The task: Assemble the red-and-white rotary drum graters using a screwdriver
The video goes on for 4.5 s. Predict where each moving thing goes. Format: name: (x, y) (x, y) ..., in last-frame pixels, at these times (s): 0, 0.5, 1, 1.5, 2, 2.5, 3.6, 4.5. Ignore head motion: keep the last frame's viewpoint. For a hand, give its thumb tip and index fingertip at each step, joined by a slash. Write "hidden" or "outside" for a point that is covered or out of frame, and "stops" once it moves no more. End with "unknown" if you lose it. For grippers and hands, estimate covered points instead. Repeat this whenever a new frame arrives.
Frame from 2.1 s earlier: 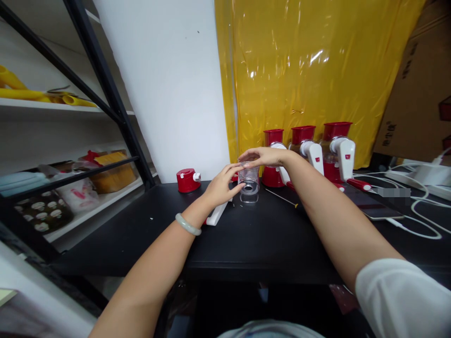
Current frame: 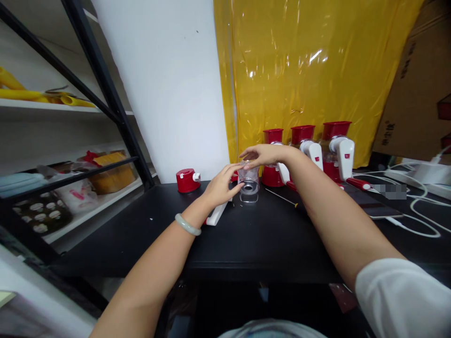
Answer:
black-and-yellow screwdriver: (292, 204) (292, 204) (292, 204) (292, 204) (292, 204) (292, 204) (292, 204) (279, 176)
left hand: (244, 184)/(246, 168) (244, 184)/(246, 168) (244, 184)/(247, 167) (244, 184)/(246, 168) (244, 184)/(246, 168) (244, 184)/(247, 168) (236, 183)/(230, 167) (237, 206)/(240, 201)
right hand: (245, 171)/(238, 158) (247, 173)/(238, 160) (244, 165)/(241, 155) (242, 158)/(240, 160) (243, 159)/(242, 163) (246, 160)/(247, 163) (306, 206)/(306, 202) (288, 156)/(293, 161)

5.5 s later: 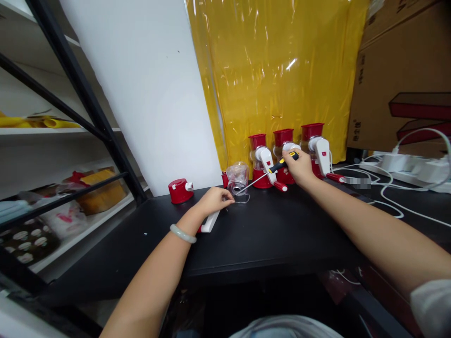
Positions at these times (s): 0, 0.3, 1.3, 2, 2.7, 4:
left hand: (234, 202)/(233, 203) (233, 202)/(233, 203) (236, 202)/(232, 205) (235, 199)/(232, 201) (234, 196)/(232, 201) (231, 196)/(225, 192)

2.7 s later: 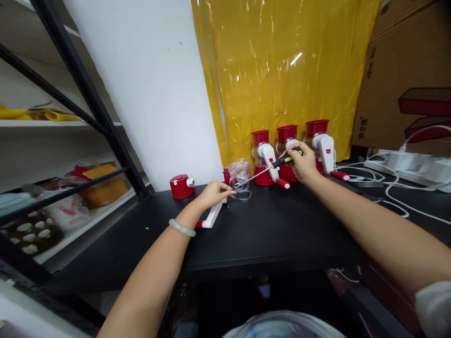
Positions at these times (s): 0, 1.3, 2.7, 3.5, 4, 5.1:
clear plastic grater housing: (240, 178) (240, 178) (232, 169) (237, 173) (238, 174) (244, 183)
black-and-yellow screwdriver: (272, 166) (273, 163) (291, 148) (291, 149) (289, 150) (291, 155)
left hand: (235, 193)/(233, 197) (232, 192)/(226, 189) (232, 180)/(229, 160) (234, 184)/(235, 164) (236, 186)/(238, 166) (244, 194)/(244, 173)
right hand: (287, 150)/(290, 152) (288, 146)/(291, 148) (317, 132)/(320, 138) (316, 133)/(318, 138) (314, 131)/(315, 137) (331, 138)/(316, 138)

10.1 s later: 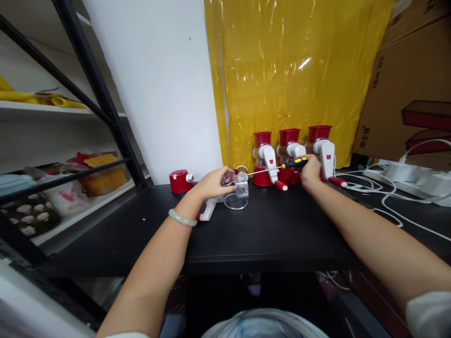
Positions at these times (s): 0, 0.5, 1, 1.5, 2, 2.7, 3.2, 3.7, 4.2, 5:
left hand: (235, 189)/(235, 174) (232, 184)/(232, 177) (229, 184)/(230, 180) (233, 182)/(228, 181) (233, 182)/(229, 179) (221, 161)/(220, 173) (226, 172)/(219, 177) (221, 168)/(221, 179) (223, 166)/(222, 177) (223, 166)/(223, 173)
right hand: (308, 155)/(301, 157) (305, 159)/(296, 163) (301, 161)/(297, 165) (296, 160)/(295, 166) (296, 167)/(291, 166) (296, 165)/(293, 166) (295, 161)/(296, 170) (294, 164)/(293, 164) (293, 161)/(295, 164) (294, 160)/(294, 167)

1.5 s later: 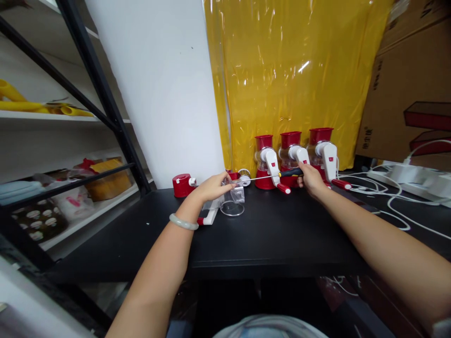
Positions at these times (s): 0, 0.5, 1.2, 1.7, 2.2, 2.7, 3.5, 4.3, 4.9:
left hand: (235, 185)/(230, 184) (236, 185)/(232, 182) (224, 164)/(223, 176) (228, 175)/(222, 180) (224, 171)/(223, 182) (225, 170)/(224, 180) (225, 169)/(225, 176) (229, 169)/(228, 178) (229, 170)/(227, 179)

